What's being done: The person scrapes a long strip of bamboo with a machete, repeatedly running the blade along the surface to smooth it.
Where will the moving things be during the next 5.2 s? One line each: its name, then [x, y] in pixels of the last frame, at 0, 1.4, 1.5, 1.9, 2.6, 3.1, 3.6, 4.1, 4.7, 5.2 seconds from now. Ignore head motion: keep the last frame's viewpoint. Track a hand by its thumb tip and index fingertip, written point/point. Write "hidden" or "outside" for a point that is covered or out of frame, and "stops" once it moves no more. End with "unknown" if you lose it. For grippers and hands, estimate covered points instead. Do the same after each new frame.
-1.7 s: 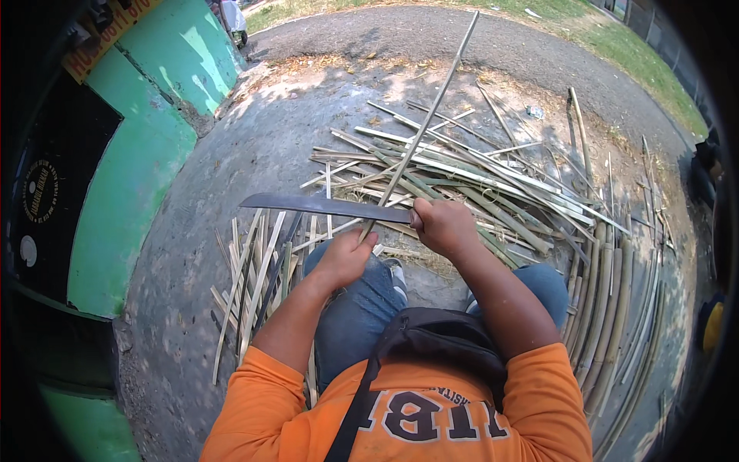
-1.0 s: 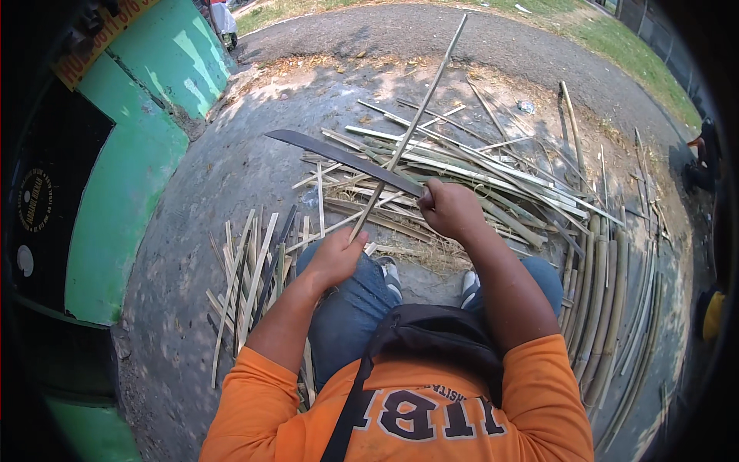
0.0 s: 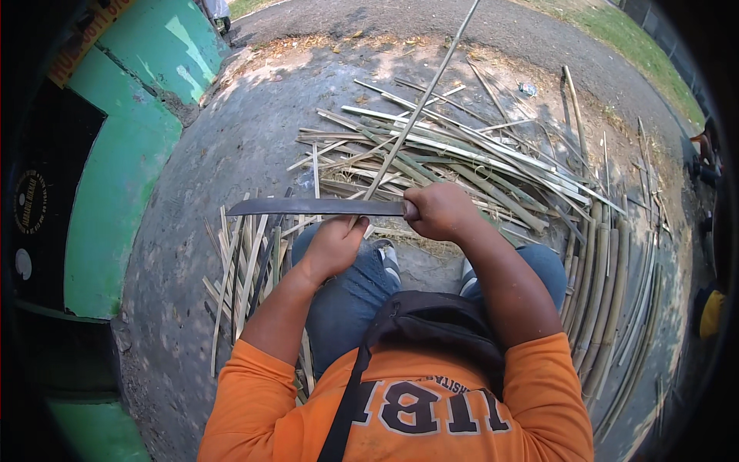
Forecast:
machete: [335, 207] [339, 210] [340, 189] [339, 191] [336, 202] [337, 200] [347, 173] [355, 165] [346, 172] [350, 159]
left hand: [368, 217]/[362, 223] [377, 230]/[361, 229] [380, 235]/[359, 231] [379, 240]/[358, 232] stops
right hand: [416, 207]/[421, 205] [418, 208]/[422, 203] [422, 206]/[426, 202] [423, 201]/[425, 199] [418, 205]/[422, 202] [422, 201]/[425, 200] [428, 197]/[431, 194] [435, 189]/[436, 188] [427, 194]/[429, 194] [430, 191]/[433, 192]

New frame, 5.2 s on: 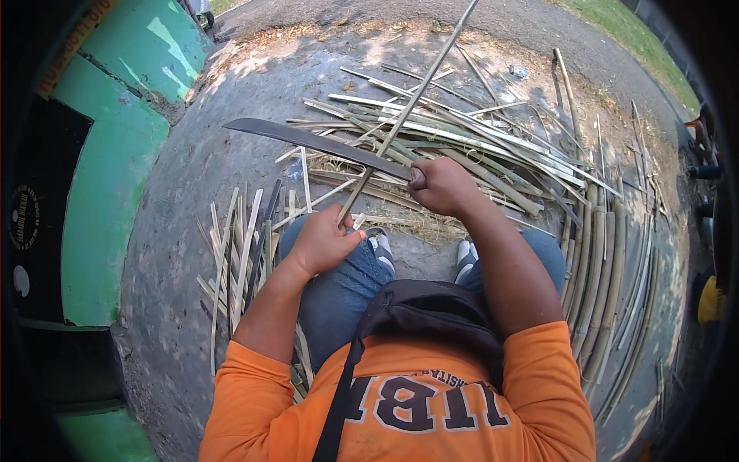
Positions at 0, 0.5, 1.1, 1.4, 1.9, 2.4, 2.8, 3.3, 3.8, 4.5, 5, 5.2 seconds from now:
machete: [335, 148] [343, 153] [333, 201] [343, 181] [323, 180] [322, 195] [321, 185] [315, 189] [319, 189] [320, 193] [317, 192] [328, 183]
left hand: [363, 231]/[347, 225] [365, 234]/[349, 226] [368, 233]/[349, 228] [367, 225]/[348, 223] [362, 218]/[349, 223] stops
right hand: [419, 177]/[423, 178] [427, 173]/[430, 173] [422, 187]/[423, 185] [431, 188]/[428, 187] [410, 187]/[414, 187] [407, 194]/[409, 194] [408, 191]/[410, 190] [403, 188]/[408, 190] [406, 188]/[411, 188] [407, 193]/[409, 189] [408, 189]/[409, 187] [412, 188]/[416, 188]

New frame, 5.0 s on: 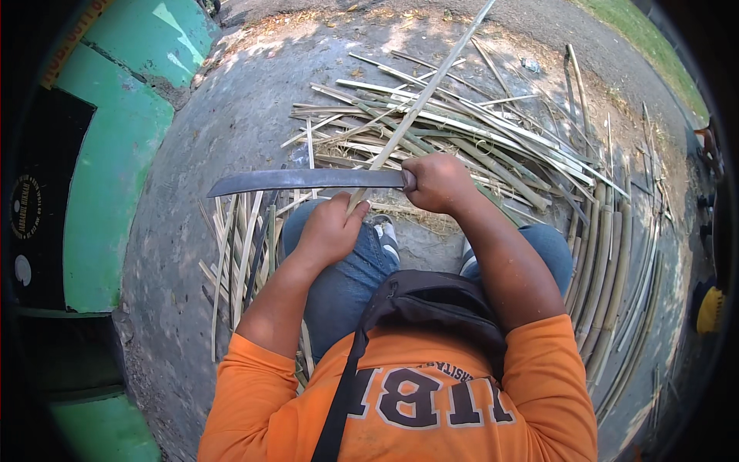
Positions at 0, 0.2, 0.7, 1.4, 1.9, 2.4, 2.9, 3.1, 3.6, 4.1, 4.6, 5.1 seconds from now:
machete: [323, 178] [334, 169] [322, 169] [339, 161] [337, 162] [331, 156] [325, 163] [349, 144] [357, 132] [363, 125] [369, 115] [381, 107]
right hand: [416, 178]/[417, 176] [421, 177]/[424, 177] [417, 181]/[418, 180] [423, 178]/[425, 176] [422, 176]/[424, 175] [417, 179]/[418, 176] [416, 177]/[419, 176] [431, 169]/[432, 169] [434, 166]/[435, 166] [442, 160]/[442, 161] [442, 156]/[443, 156] [451, 153]/[453, 152]

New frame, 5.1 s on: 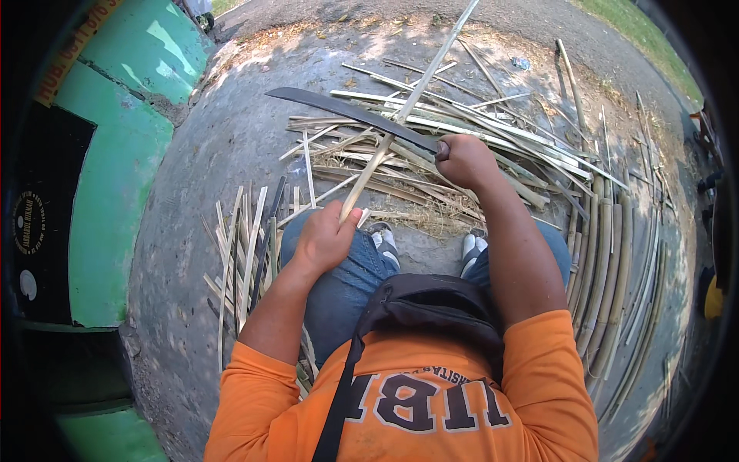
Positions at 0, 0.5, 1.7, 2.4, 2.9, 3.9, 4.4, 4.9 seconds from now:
machete: [367, 117] [366, 117] [451, 57] [517, 39] [502, 54] [298, 219] [299, 218] [312, 196]
long bamboo strip: [406, 111] [410, 103] [419, 104] [446, 105] [467, 96] [392, 92] [381, 98] [365, 114]
left hand: [358, 208]/[343, 218] [358, 209]/[345, 220] [358, 213]/[346, 223] [345, 238]/[329, 235] [371, 237]/[353, 214] [365, 246]/[342, 239] [358, 247]/[337, 238] [356, 247]/[335, 242]
right hand: [439, 157]/[441, 156] [441, 150]/[442, 151] [456, 121]/[464, 128] [456, 96]/[454, 109] [441, 131]/[438, 145] [389, 196]/[396, 195] [389, 201]/[390, 195] [402, 196]/[402, 194]

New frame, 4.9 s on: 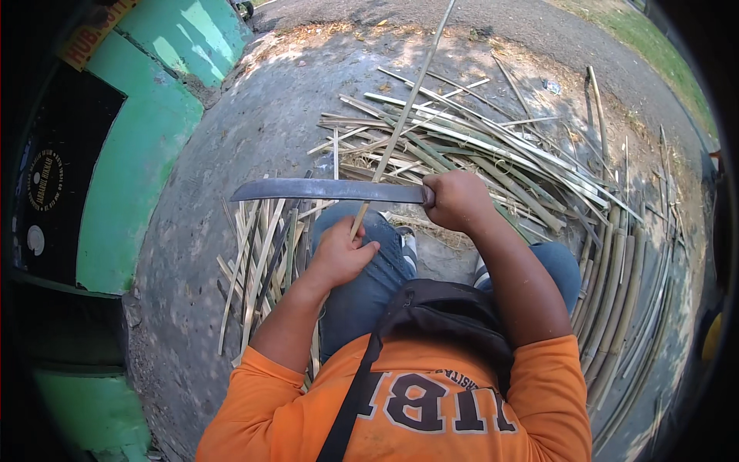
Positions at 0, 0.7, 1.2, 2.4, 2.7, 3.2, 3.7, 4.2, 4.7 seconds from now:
machete: [343, 189] [326, 205] [330, 202] [337, 195] [323, 214] [327, 211] [334, 191] [340, 176] [346, 171]
right hand: [429, 201]/[430, 198] [419, 207]/[421, 203] [424, 202]/[424, 199] [427, 201]/[430, 196] [416, 209]/[418, 205] [421, 204]/[422, 202] [429, 195]/[432, 192] [435, 187]/[437, 186] [440, 181]/[441, 179]

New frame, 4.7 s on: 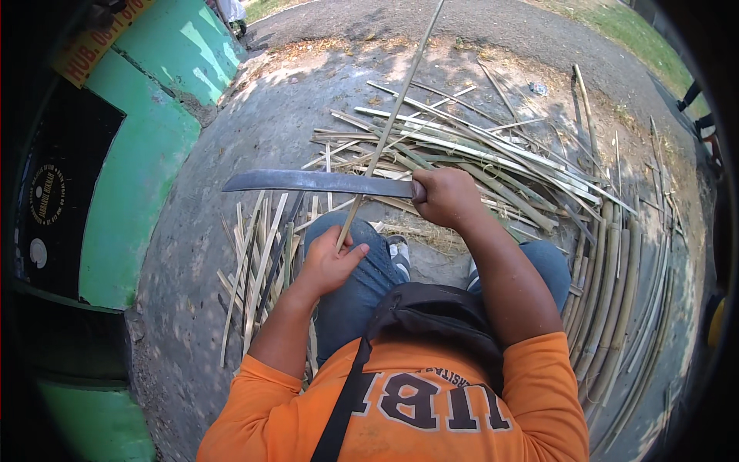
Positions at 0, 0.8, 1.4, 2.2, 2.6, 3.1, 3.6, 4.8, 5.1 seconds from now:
machete: [335, 182] [336, 164] [341, 201] [349, 168] [356, 182] [343, 188] [340, 192] [384, 132] [358, 176]
long bamboo strip: [389, 125] [399, 121] [419, 127] [411, 128] [422, 129] [423, 127] [420, 130] stops
left hand: [368, 247]/[349, 245] [375, 254]/[356, 243] [388, 250]/[376, 235] stops
right hand: [424, 188]/[425, 185] [426, 188]/[427, 184] [426, 203]/[428, 202] [432, 189]/[434, 187] [437, 199]/[437, 196] [426, 201]/[427, 200] [427, 200]/[428, 198] [460, 168]/[461, 167] [447, 182]/[447, 181]

